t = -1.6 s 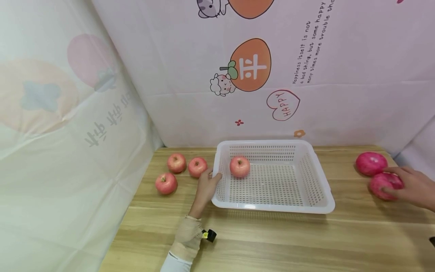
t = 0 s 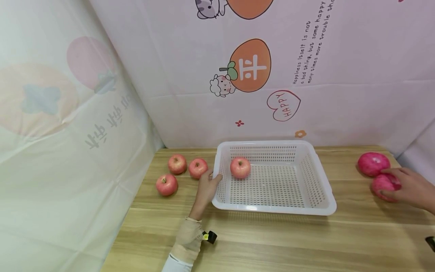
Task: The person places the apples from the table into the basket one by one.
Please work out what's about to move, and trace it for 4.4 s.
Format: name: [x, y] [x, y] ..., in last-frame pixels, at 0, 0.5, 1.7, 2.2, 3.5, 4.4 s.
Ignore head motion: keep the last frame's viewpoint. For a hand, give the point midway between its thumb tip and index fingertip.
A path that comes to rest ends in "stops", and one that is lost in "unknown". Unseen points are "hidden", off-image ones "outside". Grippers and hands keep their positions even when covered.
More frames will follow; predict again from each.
magenta dragon fruit: [387, 187] [388, 187] [387, 180] [384, 176] [379, 167] [372, 160]
right hand: [388, 183] [389, 183] [389, 177] [384, 175] [379, 164] [370, 160]

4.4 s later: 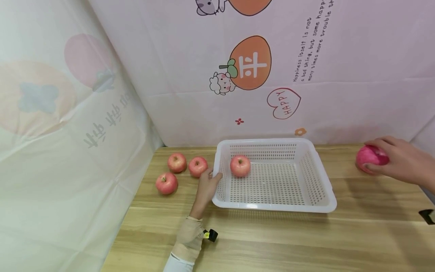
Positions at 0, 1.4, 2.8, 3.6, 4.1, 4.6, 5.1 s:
magenta dragon fruit: [372, 158] [351, 150] [335, 147] [323, 146] [317, 145] [308, 145] [301, 145]
right hand: [370, 158] [348, 149] [331, 146] [320, 145] [314, 145] [304, 144] [298, 145]

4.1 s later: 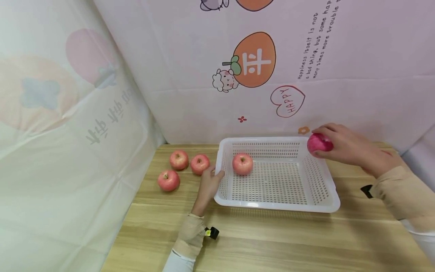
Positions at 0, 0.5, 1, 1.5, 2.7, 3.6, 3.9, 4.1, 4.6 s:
magenta dragon fruit: [321, 144] [312, 144] [305, 145] [298, 145] [283, 150] [274, 154] [272, 154] [270, 155] [268, 157]
right hand: [318, 144] [308, 143] [302, 144] [295, 145] [280, 149] [273, 154] [271, 155] [269, 157] [266, 158]

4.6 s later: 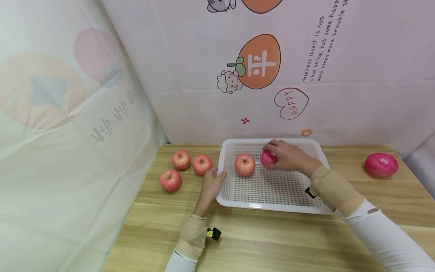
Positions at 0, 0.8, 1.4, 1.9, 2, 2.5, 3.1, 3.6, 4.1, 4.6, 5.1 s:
right hand: [269, 160] [267, 163] [266, 164] [265, 165] [265, 165] [265, 164] [267, 163] [274, 160] [280, 158] [289, 156] [302, 153]

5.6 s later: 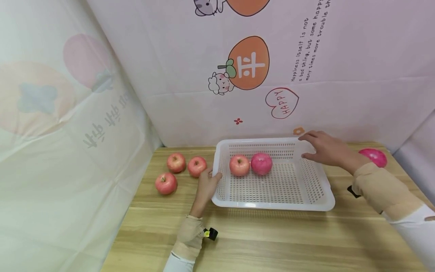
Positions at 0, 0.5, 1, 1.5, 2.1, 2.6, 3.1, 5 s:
right hand: [305, 148] [315, 147] [325, 145] [339, 147] [351, 146] [358, 147] [361, 147] [368, 152]

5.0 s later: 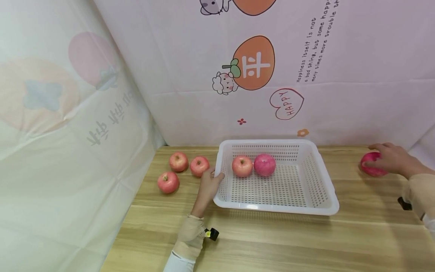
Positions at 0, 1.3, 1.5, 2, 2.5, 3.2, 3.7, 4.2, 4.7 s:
magenta dragon fruit: [375, 164] [374, 164] [374, 164] [374, 163] [374, 164] [375, 164] [376, 162] [374, 160] [370, 156]

